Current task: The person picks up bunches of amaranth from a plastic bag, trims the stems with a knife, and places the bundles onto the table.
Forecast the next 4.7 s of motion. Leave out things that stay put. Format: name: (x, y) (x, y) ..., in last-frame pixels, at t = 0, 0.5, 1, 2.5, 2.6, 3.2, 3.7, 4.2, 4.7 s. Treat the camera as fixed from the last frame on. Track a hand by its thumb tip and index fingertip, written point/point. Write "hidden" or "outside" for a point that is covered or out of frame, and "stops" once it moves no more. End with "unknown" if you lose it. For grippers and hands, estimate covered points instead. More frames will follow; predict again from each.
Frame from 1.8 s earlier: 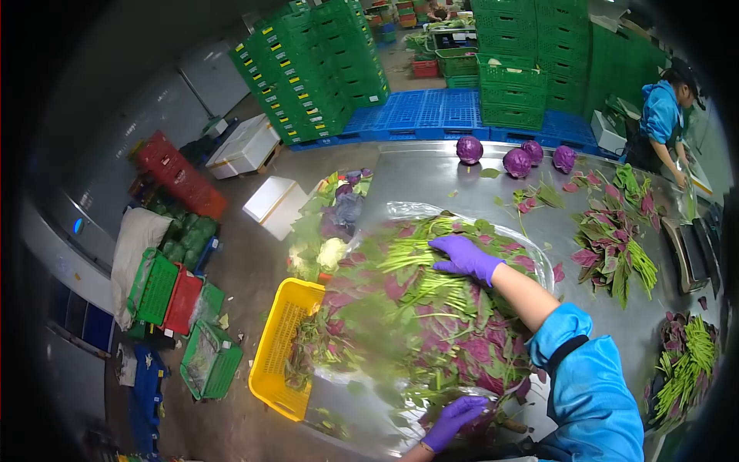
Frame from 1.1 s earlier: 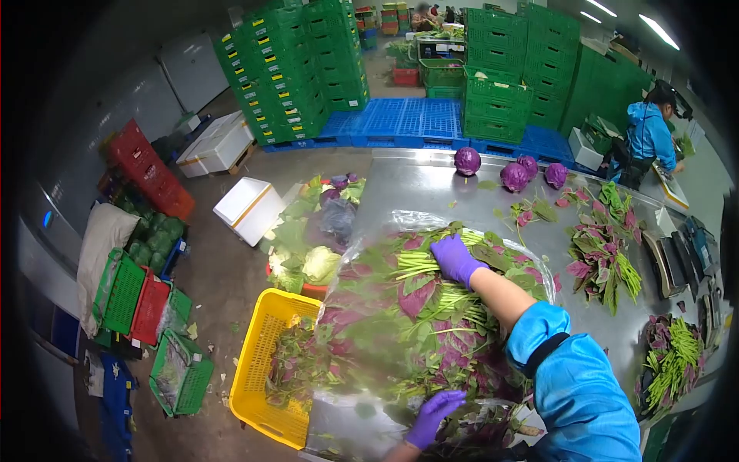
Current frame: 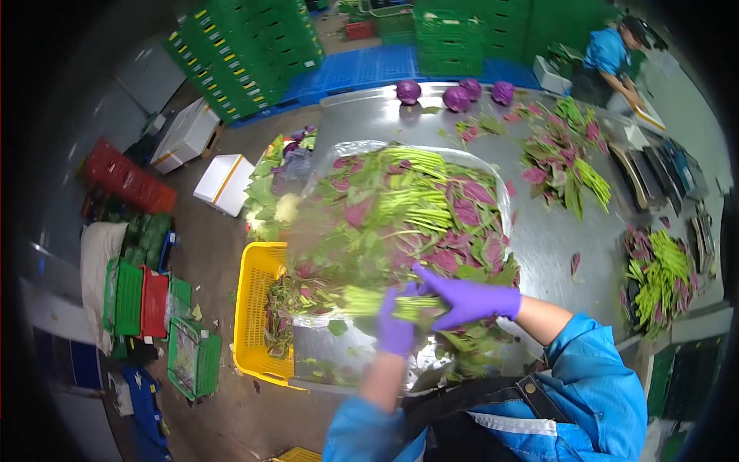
small amaranth bunch: (436, 307) (386, 333) (388, 341) (437, 348) (438, 357) (412, 366) (415, 373) (421, 382) (399, 375)
wooden-handled knife: hidden (484, 328) (480, 335) (515, 343) stops
left hand: (391, 289)/(408, 284) (434, 338)/(426, 334) (439, 334)/(430, 322) (427, 336)/(424, 298) (427, 343)/(433, 329) (414, 390)/(412, 368) (412, 397)/(409, 378) (420, 412)/(423, 383) (381, 400)/(383, 378)
right hand: (433, 321)/(417, 266) (492, 347)/(488, 330) (489, 346)/(485, 341) (502, 335)/(493, 321) (506, 333)/(496, 322) (491, 319)/(485, 293) (439, 371)/(422, 373) (468, 344)/(454, 309) (533, 312)/(524, 302)

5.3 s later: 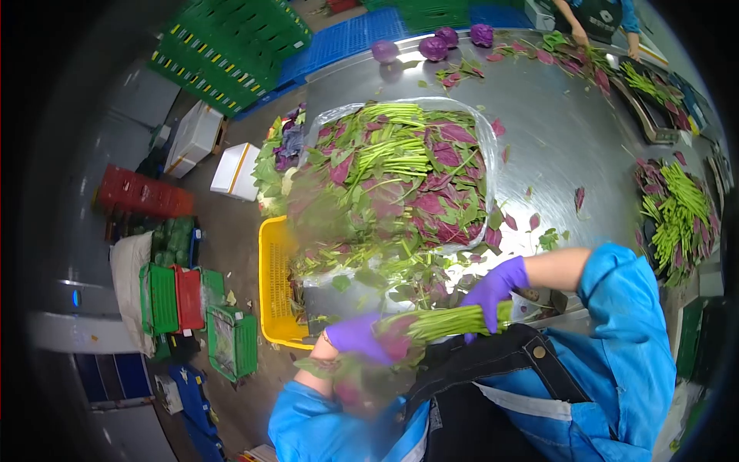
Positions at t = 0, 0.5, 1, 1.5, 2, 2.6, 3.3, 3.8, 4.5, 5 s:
small amaranth bunch: (404, 335) (455, 274) (554, 168) (522, 101) (527, 96) stops
small amaranth sprig: hidden hidden hidden hidden hidden (538, 104) (551, 103) (601, 137) hidden hidden
left hand: (391, 356)/(414, 326) (326, 285)/(332, 275) (376, 256)/(383, 252) (408, 273)/(410, 275) (440, 266)/(443, 270) (432, 274)/(438, 275) (437, 272)/(443, 276) (432, 277)/(440, 280) (534, 311)/(544, 304) (647, 239)/(646, 237)
right hand: (487, 335)/(460, 338) (530, 278)/(520, 273) (620, 167)/(609, 158) (574, 122)/(575, 121) (566, 120)/(564, 111) (549, 108)/(548, 103) (559, 109)/(557, 106) (604, 131)/(606, 139) (539, 270)/(527, 254) (698, 206)/(699, 193)

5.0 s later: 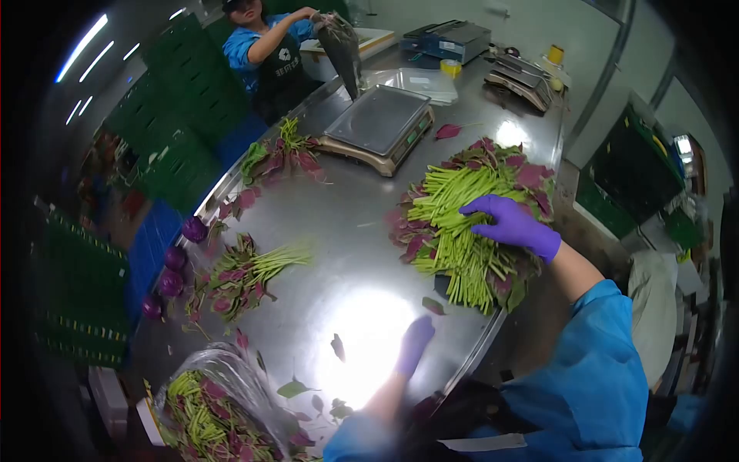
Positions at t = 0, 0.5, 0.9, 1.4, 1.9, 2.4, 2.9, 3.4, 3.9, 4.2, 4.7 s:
large stack of trimmed amaranth: (473, 222) (473, 226) (473, 222) (476, 228) (446, 255) (389, 254) (365, 254) (372, 253) stops
wooden-handled knife: hidden hidden hidden hidden hidden hidden hidden hidden hidden (329, 453) outside
left hand: (431, 329)/(433, 320) (434, 266)/(428, 258) (435, 247)/(437, 245) (444, 241)/(447, 233) (384, 249)/(391, 241) (315, 225)/(315, 226) (320, 370)/(312, 362) outside outside outside outside
right hand: (474, 233)/(463, 212) (458, 188)/(449, 164) (453, 191)/(441, 162) (474, 208)/(444, 171) (400, 220)/(411, 189) (350, 202)/(371, 183) (315, 317)/(294, 279) (339, 460)/(318, 441) outside/(316, 461) (333, 460)/(325, 453) outside

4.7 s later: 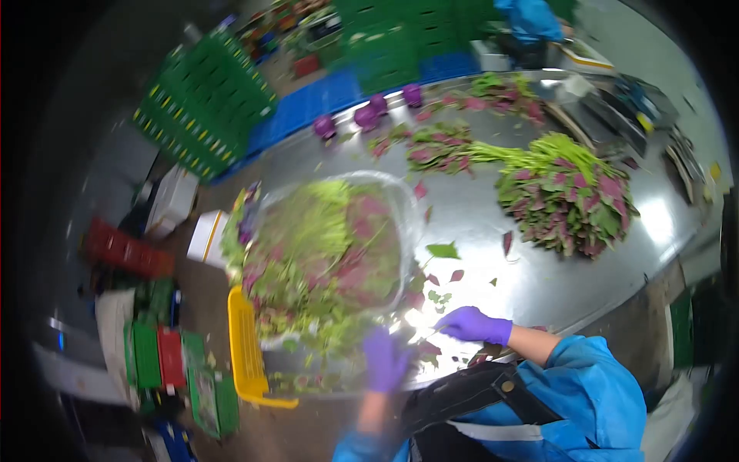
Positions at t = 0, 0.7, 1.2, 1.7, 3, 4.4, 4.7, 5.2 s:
thick amaranth bunch: hidden hidden hidden (327, 235) (327, 235) (265, 322) (304, 357) (310, 358)
wooden-handled knife: (430, 331) (453, 322) (448, 325) (453, 259) hidden (457, 301) stops
single amaranth stalk: (387, 331) (441, 187) hidden hidden hidden hidden hidden hidden
left hand: (406, 348)/(400, 341) (403, 329)/(378, 315) (451, 353)/(448, 343) (467, 287)/(460, 263) (278, 310)/(274, 299) (282, 321)/(286, 303) (316, 356)/(322, 346) (334, 378)/(338, 371)
right hand: (444, 331)/(440, 328) (489, 152)/(476, 154) (470, 336)/(465, 318) (497, 259)/(477, 262) (332, 269)/(328, 236) (297, 341)/(291, 307) (327, 352)/(329, 357) (344, 369)/(343, 366)

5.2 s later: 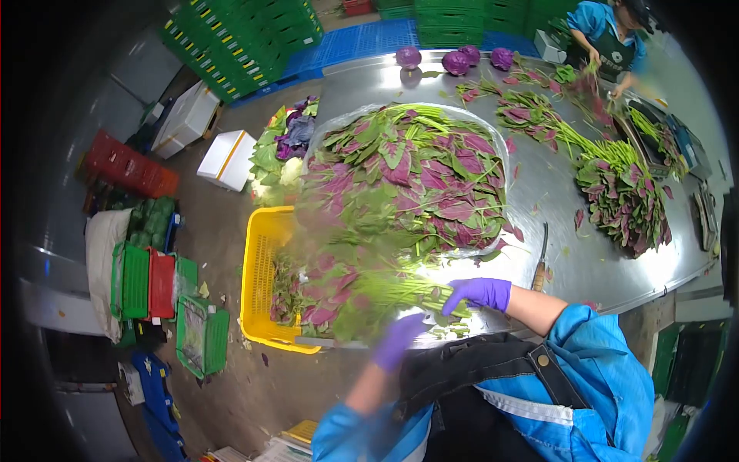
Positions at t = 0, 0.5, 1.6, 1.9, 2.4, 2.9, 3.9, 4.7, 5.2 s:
thick amaranth bunch: (375, 298) (385, 295) (371, 276) (364, 284) (385, 290) (376, 307) (425, 346) (402, 318) (400, 312)
wooden-handled knife: (542, 261) (542, 261) (446, 265) (493, 285) (542, 248) stops
left hand: (421, 324)/(422, 316) (448, 305)/(459, 285) (423, 276)/(414, 250) (404, 279)/(395, 250) (426, 286)/(415, 258) (448, 327)/(456, 306) (411, 337)/(422, 332) (385, 356)/(390, 339) (405, 350)/(405, 332)
right hand: (444, 313)/(435, 310) (498, 278)/(483, 276) (448, 275)/(453, 264) (486, 286)/(488, 282) (470, 286)/(468, 272) (447, 306)/(438, 313) (518, 313)/(477, 304) (419, 330)/(417, 333) (418, 326)/(422, 337)

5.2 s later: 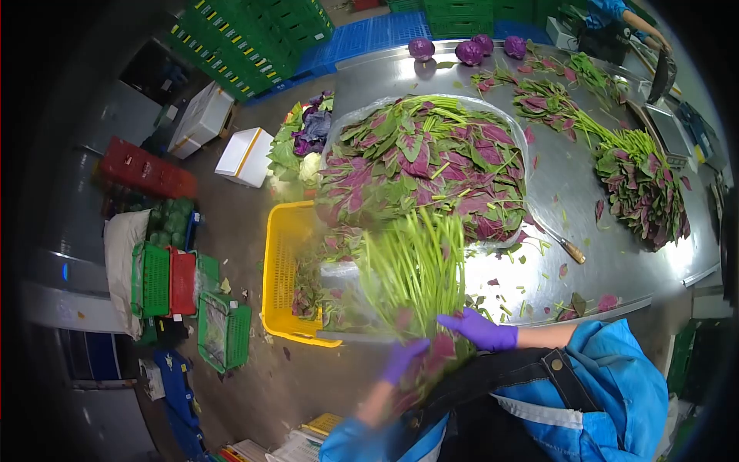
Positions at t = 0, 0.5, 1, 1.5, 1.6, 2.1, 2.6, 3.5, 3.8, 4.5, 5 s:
thick amaranth bunch: (421, 306) (425, 323) (416, 325) (433, 340) (434, 340) (437, 343) (446, 353) (443, 350) (422, 358) (379, 277) (381, 298)
left hand: (425, 344)/(426, 326) (430, 342)/(427, 320) (399, 343)/(408, 333) (406, 378)/(416, 350) (420, 369)/(430, 347) (427, 374)/(439, 350) (434, 380)/(456, 360) (435, 386)/(462, 337) (420, 383)/(458, 345) (429, 334)/(434, 317) (407, 346)/(416, 330)
right hand: (438, 320)/(443, 331) (435, 315)/(430, 325) (423, 314)/(414, 329) (468, 358)/(448, 351) (483, 328)/(461, 325) (499, 266)/(492, 215) (475, 321)/(438, 294) (499, 265)/(476, 236) (506, 342)/(477, 336) (435, 342)/(423, 324) (427, 341)/(416, 336)

